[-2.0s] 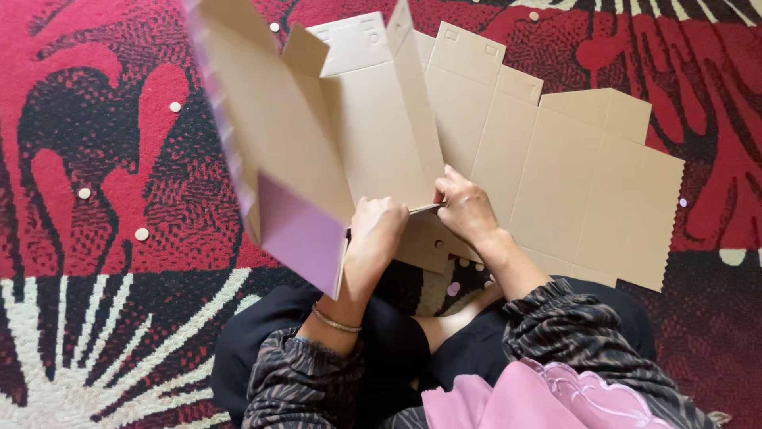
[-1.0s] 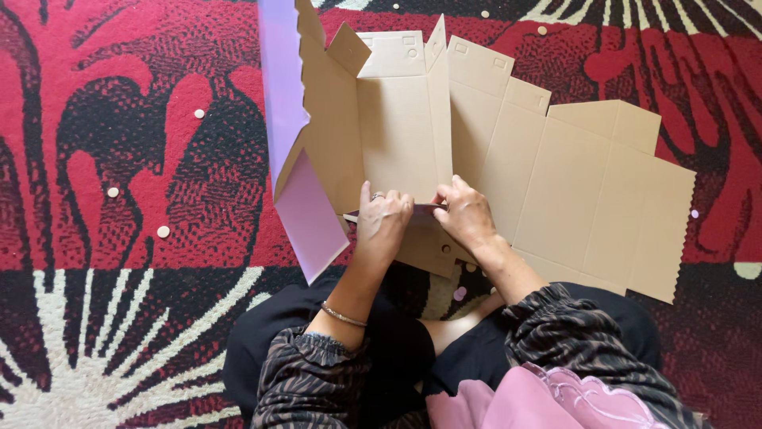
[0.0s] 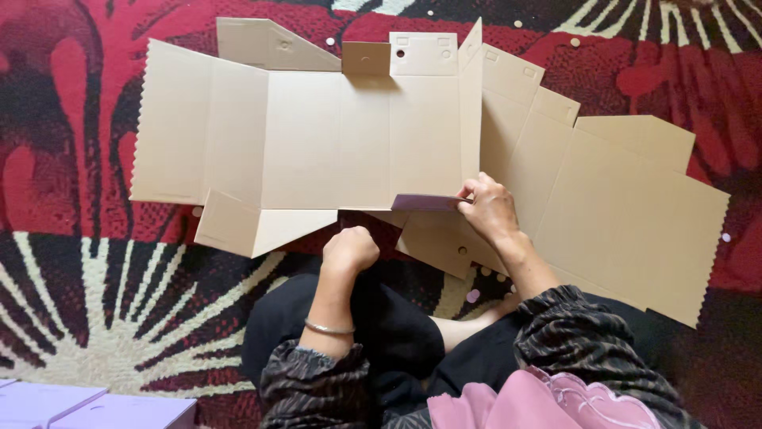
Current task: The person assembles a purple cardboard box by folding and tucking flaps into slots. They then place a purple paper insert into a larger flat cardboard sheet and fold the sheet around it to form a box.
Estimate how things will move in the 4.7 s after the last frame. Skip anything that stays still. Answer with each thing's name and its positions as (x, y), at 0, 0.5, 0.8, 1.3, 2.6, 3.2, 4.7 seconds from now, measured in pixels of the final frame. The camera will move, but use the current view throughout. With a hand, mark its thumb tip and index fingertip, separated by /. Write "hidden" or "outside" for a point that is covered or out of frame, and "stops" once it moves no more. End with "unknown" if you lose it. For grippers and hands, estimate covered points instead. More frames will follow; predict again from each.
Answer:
purple cardboard box blank: (327, 141) (327, 137) (321, 127) (385, 127) (429, 116) (453, 116) (486, 104)
left hand: (366, 238)/(365, 240) (350, 198)/(346, 197) (350, 189)/(336, 185) (374, 187)/(362, 164) (392, 184)/(373, 163) (418, 193)/(365, 126) (439, 195)/(419, 133)
right hand: (458, 204)/(463, 201) (454, 202)/(457, 197) (453, 203)/(457, 195) (443, 209)/(448, 195) unknown

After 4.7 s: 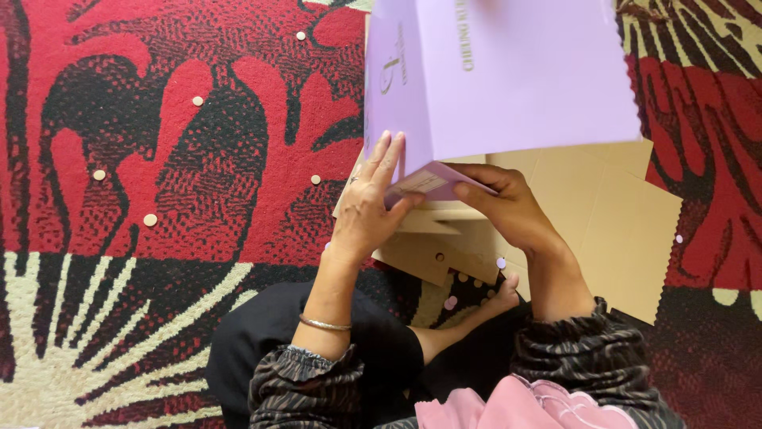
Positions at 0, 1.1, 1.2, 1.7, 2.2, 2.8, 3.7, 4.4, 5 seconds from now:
purple cardboard box blank: (464, 107) (423, 107) (411, 111) (400, 116) (317, 117) (355, 119) (369, 129) (370, 143) (378, 138)
left hand: (417, 199)/(397, 135) (371, 176)/(336, 128) (367, 177)/(335, 137) (324, 163)/(322, 155) (312, 174)/(258, 156) (331, 180)/(300, 159) (291, 195)/(284, 174) (324, 190)/(309, 174) (451, 233)/(450, 199)
right hand: (460, 190)/(446, 177) (495, 178)/(528, 148) (495, 181)/(521, 149) (461, 195)/(483, 167) (437, 224)/(450, 236) (490, 207)/(509, 185) (495, 156)/(527, 132) (491, 173)/(490, 155) (501, 179)/(508, 156)

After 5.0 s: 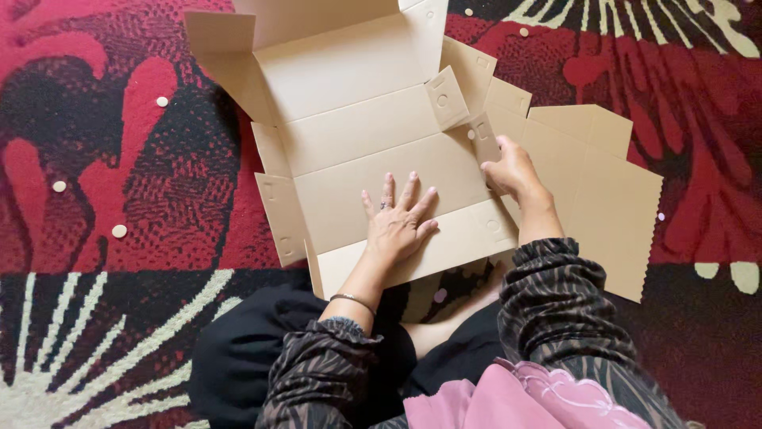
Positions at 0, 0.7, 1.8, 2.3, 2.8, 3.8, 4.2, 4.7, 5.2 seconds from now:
purple cardboard box blank: (357, 131) (359, 135) (359, 144) (359, 147) (357, 146) (358, 148) (360, 143) (353, 137) (352, 139)
left hand: (437, 225)/(434, 190) (427, 235)/(429, 195) (424, 241)/(428, 199) (424, 242)/(428, 200) (425, 239)/(428, 199) (403, 217)/(388, 166) (393, 220)/(399, 188) (418, 276)/(422, 226) (430, 230)/(425, 203)
right hand: (485, 167)/(491, 143) (462, 179)/(463, 164) (465, 138)/(469, 144) (473, 127)/(459, 142) (439, 150)/(437, 137) (423, 194)/(419, 170) (443, 186)/(436, 166) (458, 230)/(427, 205) (463, 232)/(430, 214)

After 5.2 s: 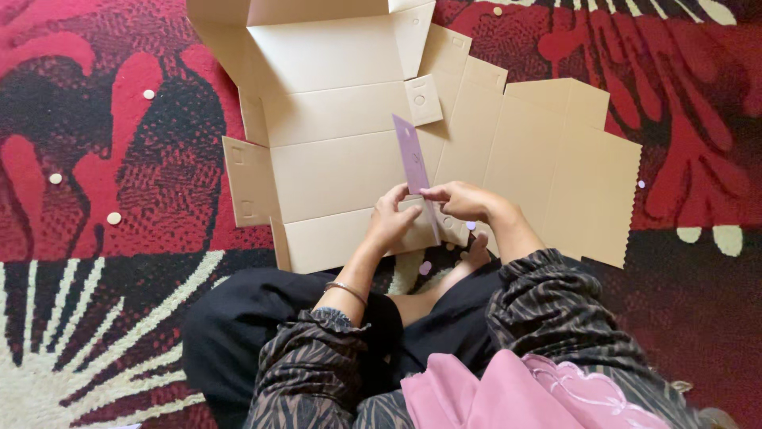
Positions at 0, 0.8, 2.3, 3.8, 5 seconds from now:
purple cardboard box blank: (336, 124) (331, 124) (336, 119) (296, 103) (284, 107)
left hand: (417, 209)/(411, 184) (400, 190)/(397, 179) (417, 219)/(406, 193) (356, 189)/(361, 185) (349, 201)/(346, 203)
right hand: (450, 209)/(417, 195) (445, 204)/(425, 189) (450, 165)/(487, 113) (434, 153)/(409, 150) (405, 166)/(402, 159)

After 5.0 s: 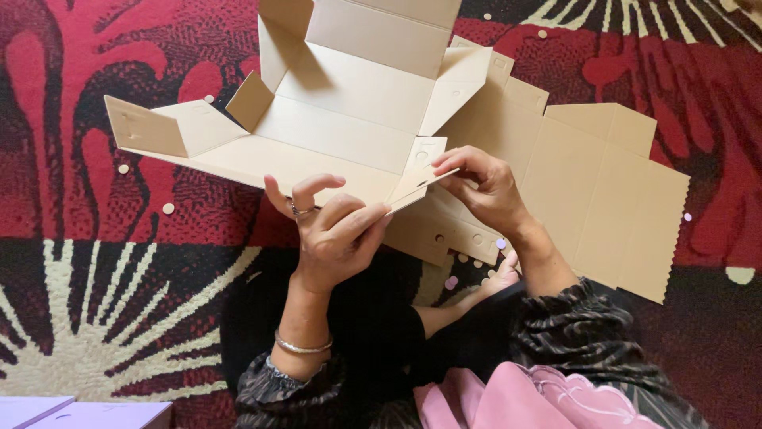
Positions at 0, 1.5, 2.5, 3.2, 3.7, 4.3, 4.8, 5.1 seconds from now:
purple cardboard box blank: (333, 119) (367, 126) (356, 113) (432, 108) (438, 104) (439, 95) (453, 89) (457, 89)
left hand: (386, 211)/(384, 213) (398, 220)/(408, 207) (380, 193)/(383, 184) (406, 206)/(401, 189) (395, 199)/(393, 189) (387, 178)/(384, 179) (379, 175)/(378, 175) (381, 176)/(379, 176)
right hand: (441, 181)/(440, 174) (401, 221)/(408, 176) (411, 192)/(426, 174) (420, 194)/(420, 174) (431, 182)/(422, 172) (402, 195)/(412, 169) (397, 199)/(404, 187) (403, 197)/(405, 187)

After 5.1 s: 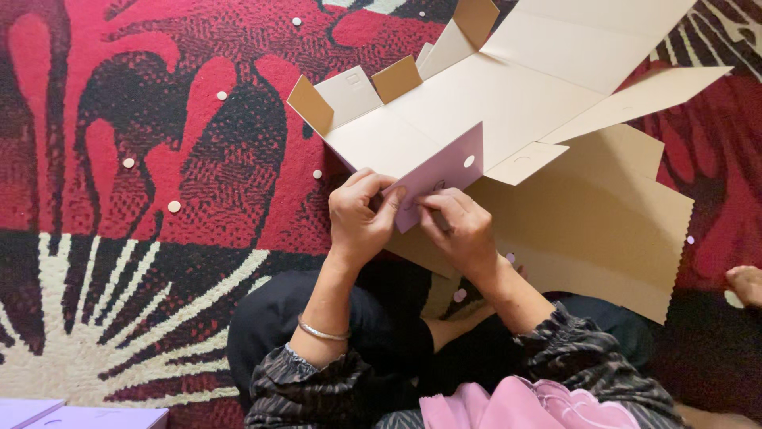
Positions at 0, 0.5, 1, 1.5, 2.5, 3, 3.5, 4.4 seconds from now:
purple cardboard box blank: (482, 105) (475, 109) (458, 117) (455, 122) (454, 122) (459, 123) (457, 123) (450, 126)
left hand: (400, 187)/(397, 187) (412, 201)/(411, 198) (401, 201)/(402, 209) (406, 209)/(401, 210) (402, 201)/(398, 206) (404, 201)/(401, 207) (405, 199)/(402, 206) (406, 213)/(393, 223)
right hand: (419, 209)/(423, 199) (436, 206)/(437, 180) (423, 216)/(433, 204) (418, 223)/(420, 215) (425, 223)/(426, 223) (425, 221)/(428, 225) (425, 220)/(431, 223) (411, 233)/(412, 234)

